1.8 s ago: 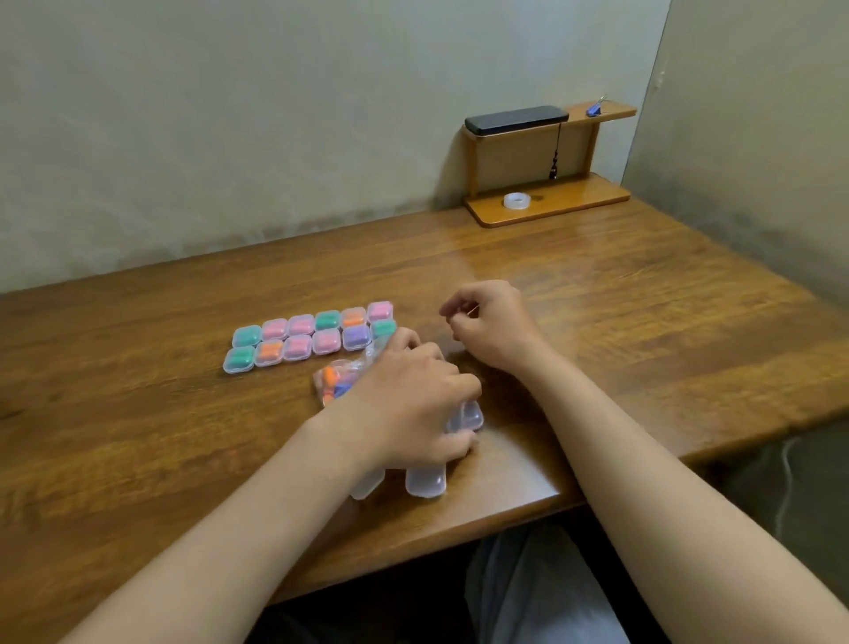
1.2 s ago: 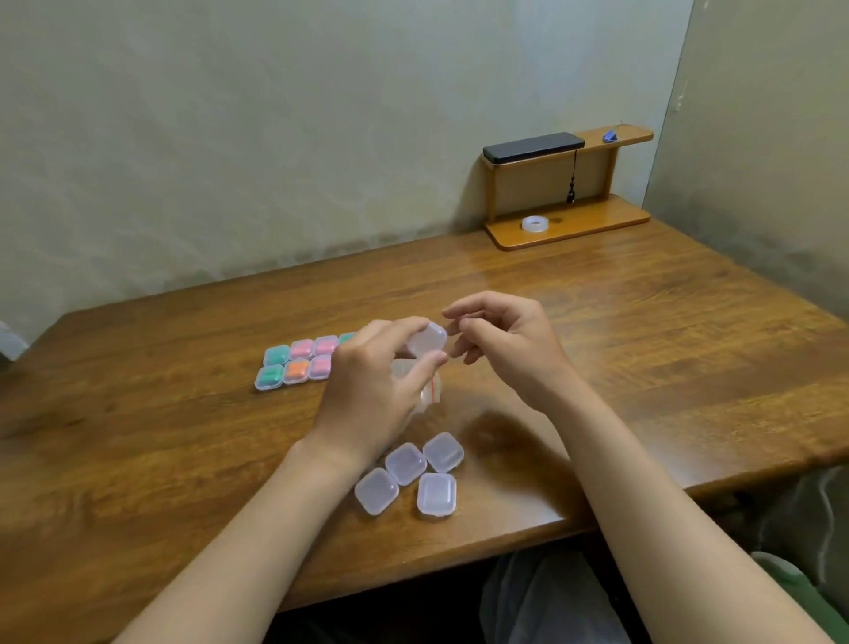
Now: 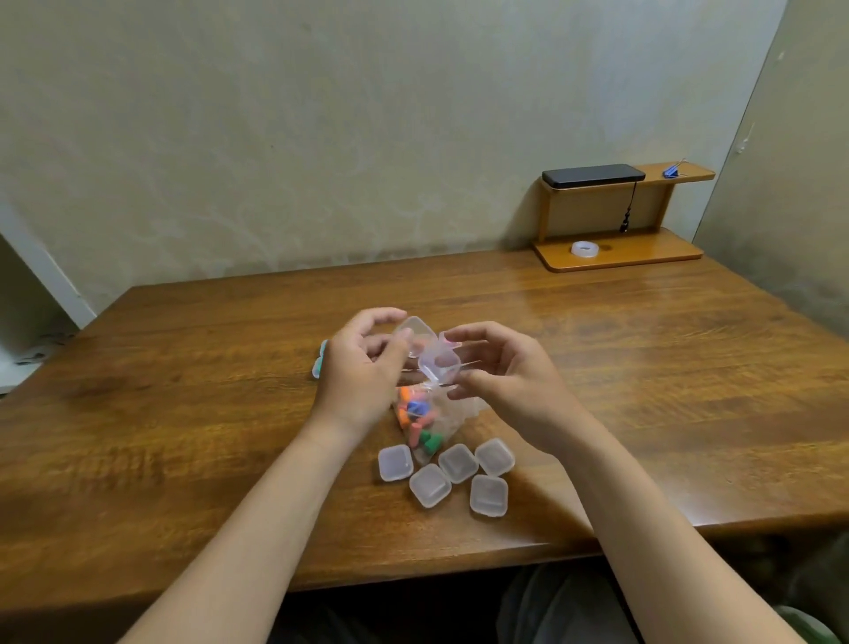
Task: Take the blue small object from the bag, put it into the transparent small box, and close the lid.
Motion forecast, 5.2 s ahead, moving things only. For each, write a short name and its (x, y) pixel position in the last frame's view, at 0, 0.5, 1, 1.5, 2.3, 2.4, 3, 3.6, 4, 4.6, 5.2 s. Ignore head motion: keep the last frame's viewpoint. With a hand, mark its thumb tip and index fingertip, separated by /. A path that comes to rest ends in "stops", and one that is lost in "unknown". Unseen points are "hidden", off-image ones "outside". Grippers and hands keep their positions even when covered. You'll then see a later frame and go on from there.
small transparent box: (435, 359) (392, 402) (402, 401) (405, 406) (404, 404) (402, 400) (433, 381) (426, 381) (406, 401) (417, 399) (415, 399)
clear plastic zip bag: (435, 414) (443, 401) (436, 406) (435, 410) (459, 397) (462, 396) (455, 415) (455, 415) (464, 401) (445, 407) (441, 409)
pink foam earplug: hidden hidden hidden hidden (488, 377) (497, 370) (442, 377) (433, 386) (409, 399) (420, 396) (418, 398)
left hand: (402, 331)/(405, 315) (384, 384)/(393, 365) (391, 382)/(401, 365) (395, 384)/(406, 370) (395, 385)/(407, 372) (391, 382)/(405, 369) (421, 366)/(442, 335) (433, 383)/(429, 337) (416, 393)/(395, 360) (421, 395)/(414, 383) (415, 397)/(411, 385)
right hand: (459, 379)/(446, 342) (476, 393)/(485, 388) (453, 415)/(456, 417) (451, 417)/(467, 417) (504, 375)/(500, 377) (507, 367)/(503, 369) (453, 376)/(454, 372) (447, 378)/(444, 371) (514, 391)/(517, 388) (473, 403)/(471, 410) (461, 392)/(463, 400)

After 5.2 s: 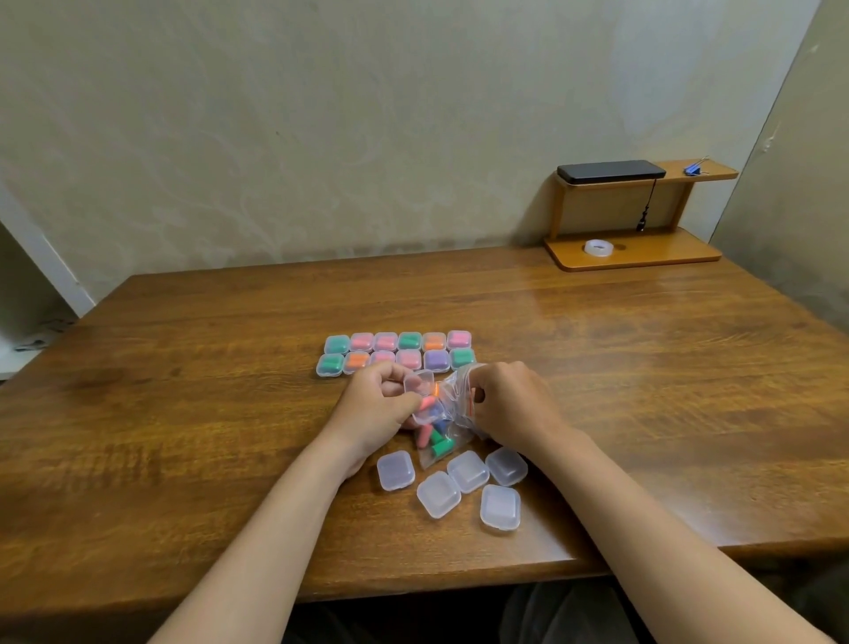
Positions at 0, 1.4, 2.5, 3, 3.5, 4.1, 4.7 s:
small transparent box: (423, 402) (432, 397) (430, 402) (423, 390) (414, 387) (382, 401) (321, 397)
clear plastic zip bag: (450, 413) (486, 419) (418, 457) stops
pink foam earplug: (426, 401) (431, 393) (429, 397) (423, 388) (415, 385) (383, 399) (322, 394)
pink foam earplug: hidden (527, 379) (431, 406) (425, 396) (417, 389) (383, 404) (324, 399)
left hand: (423, 400)/(419, 387) (433, 385)/(422, 372) (425, 384)/(433, 374) (413, 380)/(423, 366) (406, 389)/(416, 360) (380, 414)/(385, 391) (327, 396)/(328, 387)
right hand: (471, 396)/(473, 404) (532, 383)/(529, 375) (448, 397)/(442, 375) (460, 380)/(444, 353) (438, 393)/(427, 365) (393, 401)/(386, 386) (394, 402)/(372, 380)

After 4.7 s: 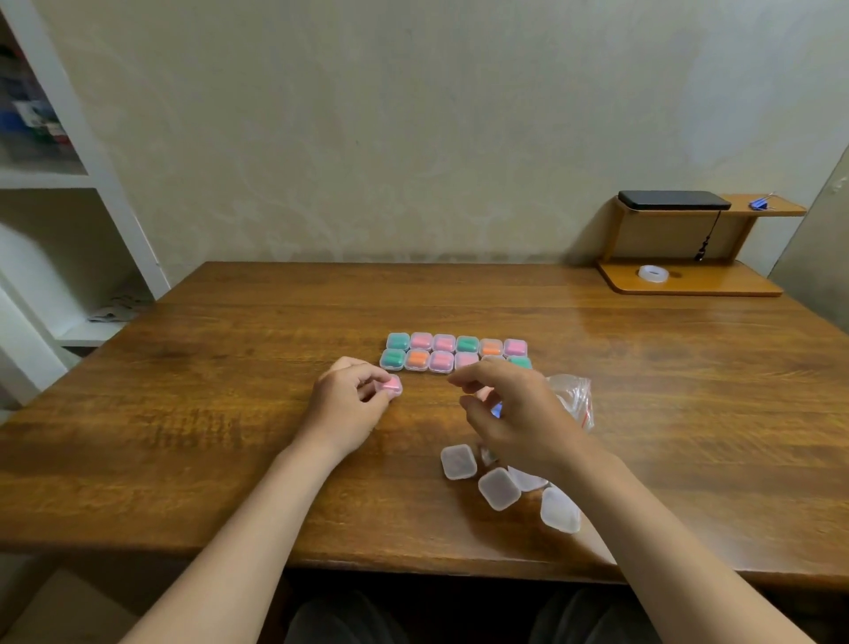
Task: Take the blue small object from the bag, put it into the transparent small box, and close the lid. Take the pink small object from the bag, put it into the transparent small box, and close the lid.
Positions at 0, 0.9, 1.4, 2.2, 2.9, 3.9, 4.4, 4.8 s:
small transparent box: (458, 462) (458, 462) (459, 459) (517, 394) (534, 407) (468, 414) (476, 402) (476, 402)
clear plastic zip bag: (557, 402) (557, 402) (557, 402) (557, 402) (557, 402) (575, 421) (537, 421) (530, 415)
left hand: (393, 387)/(395, 379) (409, 387)/(412, 377) (467, 477)/(468, 444) (514, 418)/(519, 374) (523, 381)/(533, 385) (462, 400)/(456, 372) (467, 389)/(461, 361) (465, 392)/(465, 362)
right hand: (464, 396)/(445, 374) (478, 401)/(459, 392) (492, 410)/(473, 401) (530, 415)/(520, 371) (552, 434)/(532, 399) (551, 395)/(562, 417) (526, 417)/(520, 425) (518, 404)/(528, 425)

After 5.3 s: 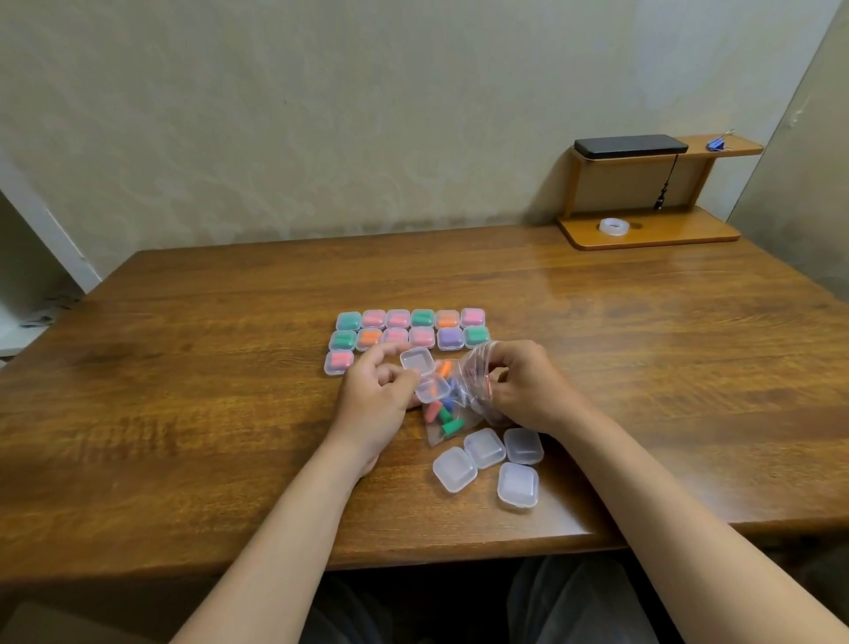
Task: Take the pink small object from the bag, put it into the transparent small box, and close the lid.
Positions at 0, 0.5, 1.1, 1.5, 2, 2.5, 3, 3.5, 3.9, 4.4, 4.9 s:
small transparent box: (427, 380) (431, 384) (428, 386) (427, 385) (429, 376) (463, 376) (436, 379) (429, 387) stops
clear plastic zip bag: (462, 392) (458, 396) (475, 391) (496, 394) (513, 416) (513, 416) (513, 416) (486, 403) (465, 401) (462, 400) (479, 392)
blue foam earplug: hidden hidden (492, 380) (524, 374) (537, 352) (467, 378) (442, 379) (436, 386) (438, 390) stops
blue foam earplug: hidden hidden hidden (455, 405) (455, 405) (455, 405) (455, 405) (455, 405) (463, 399) (473, 393) (484, 386)
left hand: (414, 372)/(413, 341) (418, 373)/(420, 343) (418, 374)/(415, 343) (415, 373)/(413, 347) (421, 363)/(414, 332) (452, 362)/(456, 325) (440, 375)/(430, 331) (433, 378)/(422, 342) (432, 384)/(423, 344) stops
right hand: (473, 384)/(464, 376) (474, 376)/(465, 372) (510, 386)/(501, 382) (542, 377)/(526, 375) (551, 353)/(548, 354) (485, 380)/(476, 376) (536, 349)/(528, 346) (493, 394)/(495, 410) (479, 395)/(478, 408) (480, 390)/(484, 407) (508, 387)/(493, 388)

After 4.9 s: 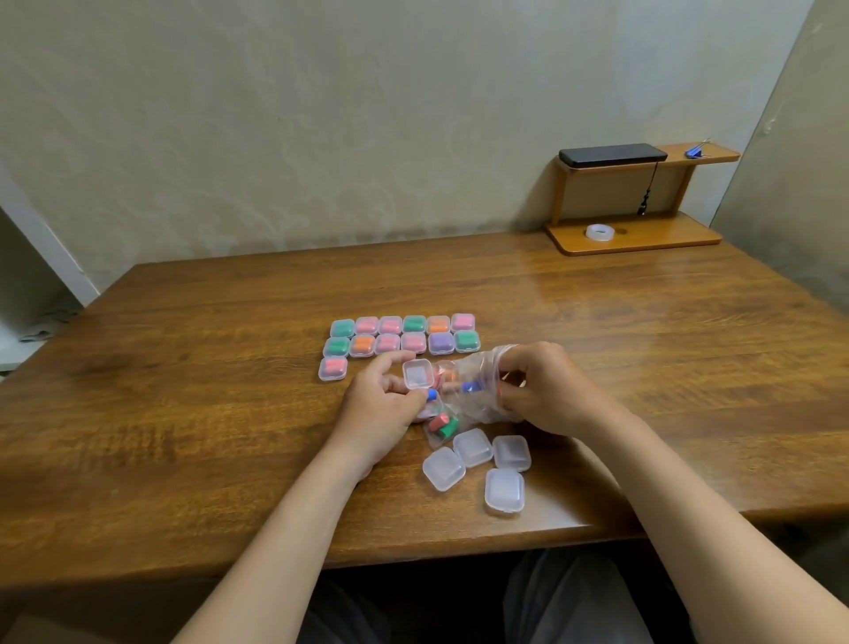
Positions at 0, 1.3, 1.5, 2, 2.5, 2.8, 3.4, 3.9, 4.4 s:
small transparent box: (423, 393) (415, 384) (412, 385) (408, 381) (417, 375) (422, 375) (408, 380) (397, 383) (385, 391)
clear plastic zip bag: (466, 392) (448, 419) stops
blue foam earplug: (431, 394) (422, 386) (417, 388) (414, 388) (418, 380) (422, 377) (408, 378) (397, 381) (385, 390)
blue foam earplug: (471, 386) (428, 396) (420, 397) (417, 394) (419, 385) (423, 382) (407, 383) (397, 386) (384, 393)
left hand: (425, 389)/(415, 348) (425, 382)/(405, 342) (418, 381)/(403, 342) (420, 389)/(401, 338) (429, 396)/(417, 342) (424, 387)/(422, 352) (400, 392)/(408, 371) (391, 391)/(399, 375) (385, 402)/(387, 378)
right hand: (496, 388)/(482, 389) (444, 391)/(422, 383) (437, 392)/(415, 384) (440, 392)/(409, 374) (447, 390)/(417, 357) (439, 385)/(425, 340) (418, 387)/(408, 367) (407, 388)/(394, 371) (395, 391)/(382, 370)

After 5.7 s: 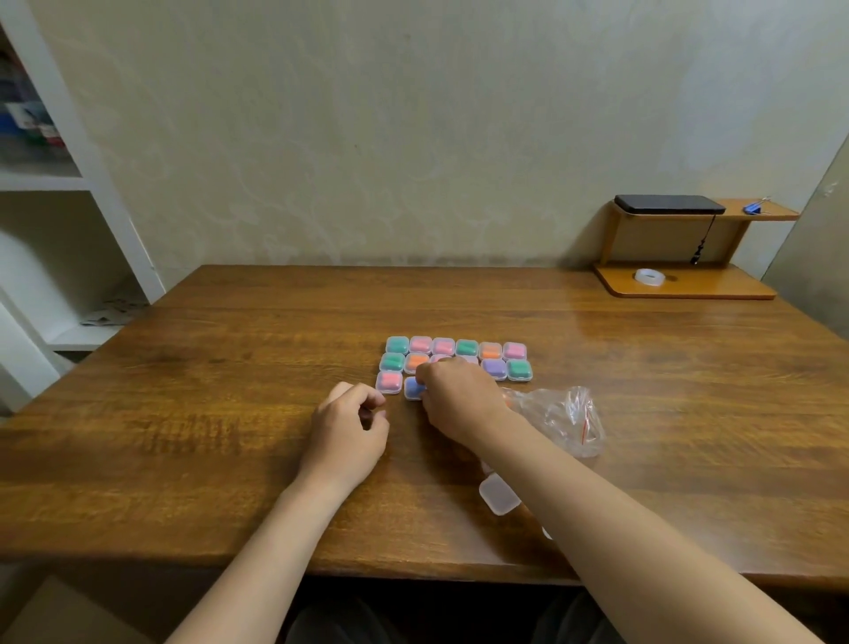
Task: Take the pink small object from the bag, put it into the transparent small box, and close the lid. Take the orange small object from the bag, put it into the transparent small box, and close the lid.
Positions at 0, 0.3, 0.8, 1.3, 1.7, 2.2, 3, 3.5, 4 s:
small transparent box: (500, 493) (500, 493) (500, 493) (500, 487) (488, 444) (509, 411) (516, 407) (516, 406) (512, 413)
left hand: (379, 409)/(385, 401) (379, 407)/(387, 401) (486, 463)/(468, 450) (514, 504)/(507, 472) (499, 462)/(491, 435) (518, 433)/(511, 390) (523, 431)/(517, 380) (511, 415)/(513, 399) (515, 427)/(515, 404)
right hand: (423, 386)/(415, 370) (427, 385)/(419, 371) (462, 383)/(453, 382) (481, 389)/(470, 392) (501, 387)/(480, 380) (525, 427)/(509, 387) (535, 417)/(521, 384) (530, 410)/(516, 382) (522, 431)/(507, 390)

